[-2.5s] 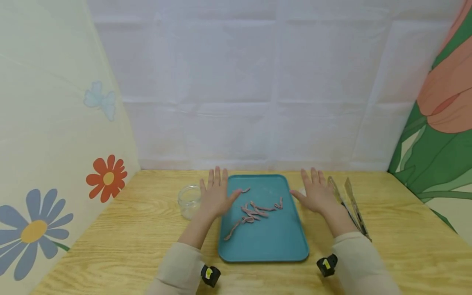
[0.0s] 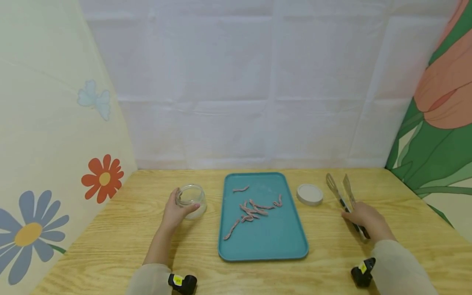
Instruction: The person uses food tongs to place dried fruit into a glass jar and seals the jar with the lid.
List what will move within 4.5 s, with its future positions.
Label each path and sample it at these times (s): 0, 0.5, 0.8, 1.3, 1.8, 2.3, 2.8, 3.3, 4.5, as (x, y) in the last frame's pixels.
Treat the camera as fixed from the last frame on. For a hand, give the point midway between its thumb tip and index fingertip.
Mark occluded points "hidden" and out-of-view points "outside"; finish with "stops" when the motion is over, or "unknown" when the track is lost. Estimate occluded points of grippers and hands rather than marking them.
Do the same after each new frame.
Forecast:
metal food tongs: (348, 208) (348, 208) (351, 204) (357, 198) (356, 188) (350, 182) (333, 181) (320, 191) (309, 209)
right hand: (341, 213) (341, 214) (348, 212) (356, 212) (352, 199) (346, 190) (332, 191) (321, 201) (312, 218)

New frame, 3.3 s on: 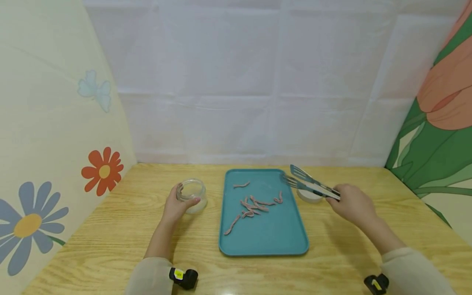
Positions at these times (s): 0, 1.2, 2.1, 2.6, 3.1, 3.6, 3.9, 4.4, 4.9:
metal food tongs: (322, 189) (311, 206) (308, 208) (306, 196) (297, 182) (279, 174) (271, 172) (254, 170) (235, 177)
short curled dried fruit strip: (280, 198) (280, 198) (277, 196) (274, 184) (263, 167) (243, 164) (236, 162) (217, 162) (197, 171)
right hand: (323, 199) (313, 216) (310, 217) (308, 205) (298, 191) (282, 183) (272, 181) (256, 179) (236, 184)

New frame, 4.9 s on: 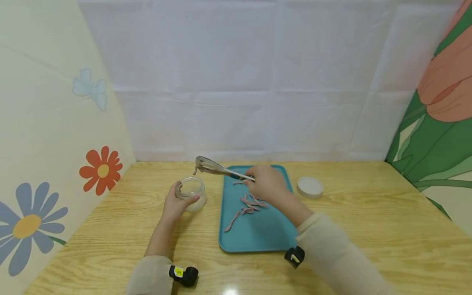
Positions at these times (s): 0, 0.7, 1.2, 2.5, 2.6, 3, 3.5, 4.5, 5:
metal food tongs: (234, 174) (227, 183) (228, 180) (253, 167) (255, 168) (265, 176) (274, 192) (283, 210) (282, 212)
short curled dried fruit strip: (196, 169) (194, 186) hidden hidden hidden hidden hidden hidden hidden
right hand: (235, 181) (226, 190) (228, 185) (254, 178) (256, 178) (266, 185) (276, 199) (285, 216) (285, 218)

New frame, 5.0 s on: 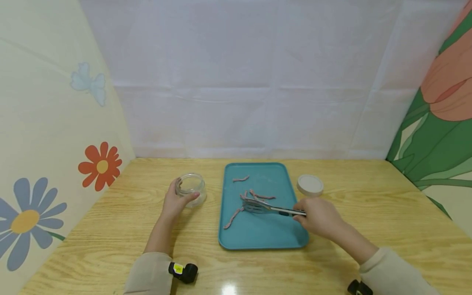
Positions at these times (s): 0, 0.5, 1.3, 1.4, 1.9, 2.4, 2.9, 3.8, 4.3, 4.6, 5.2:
metal food tongs: (282, 211) (283, 208) (284, 189) (283, 184) (276, 170) (259, 163) (238, 170) (225, 186) (225, 185) (226, 183) (237, 173)
bent pink dried fruit strip: (249, 206) (250, 201) (248, 180) (247, 175) (239, 158) (220, 150) (200, 157) (190, 176) hidden hidden hidden
right hand: (284, 217) (286, 214) (289, 198) (289, 195) (281, 180) (261, 174) (241, 177) (225, 191) (226, 192) (227, 190) (239, 184)

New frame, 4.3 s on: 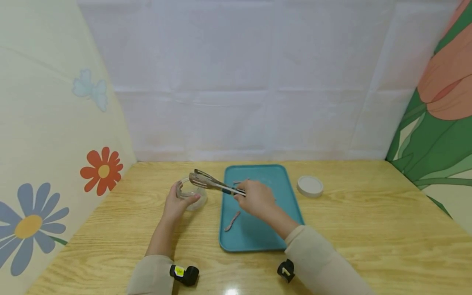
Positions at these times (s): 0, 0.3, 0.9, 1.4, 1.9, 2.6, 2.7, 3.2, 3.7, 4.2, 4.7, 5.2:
metal food tongs: (225, 187) (226, 185) (237, 175) (251, 168) (259, 170) (264, 179) (264, 179) (265, 183) (267, 184) (267, 183) (269, 173) (263, 165)
wavy pink dried fruit strip: (237, 183) (237, 183) (237, 183) (237, 183) (237, 183) (237, 183) (237, 183) (237, 183) (241, 180) (241, 178) (241, 164) (232, 151)
right hand: (226, 194) (228, 192) (239, 185) (253, 179) (260, 181) (264, 186) (264, 186) (265, 186) (265, 191) (267, 191) (268, 179) (261, 173)

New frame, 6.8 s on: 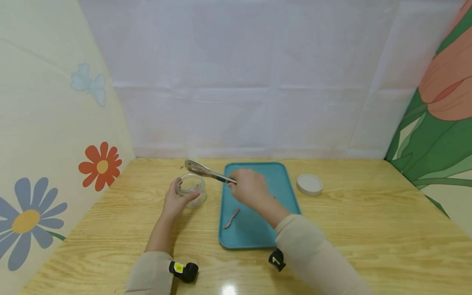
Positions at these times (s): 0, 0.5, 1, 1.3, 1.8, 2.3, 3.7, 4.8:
metal food tongs: (220, 177) (218, 181) (219, 179) (222, 175) (231, 170) (247, 167) (289, 188) (294, 198)
right hand: (219, 185) (218, 190) (219, 187) (223, 185) (232, 179) (250, 178) (292, 195) (294, 204)

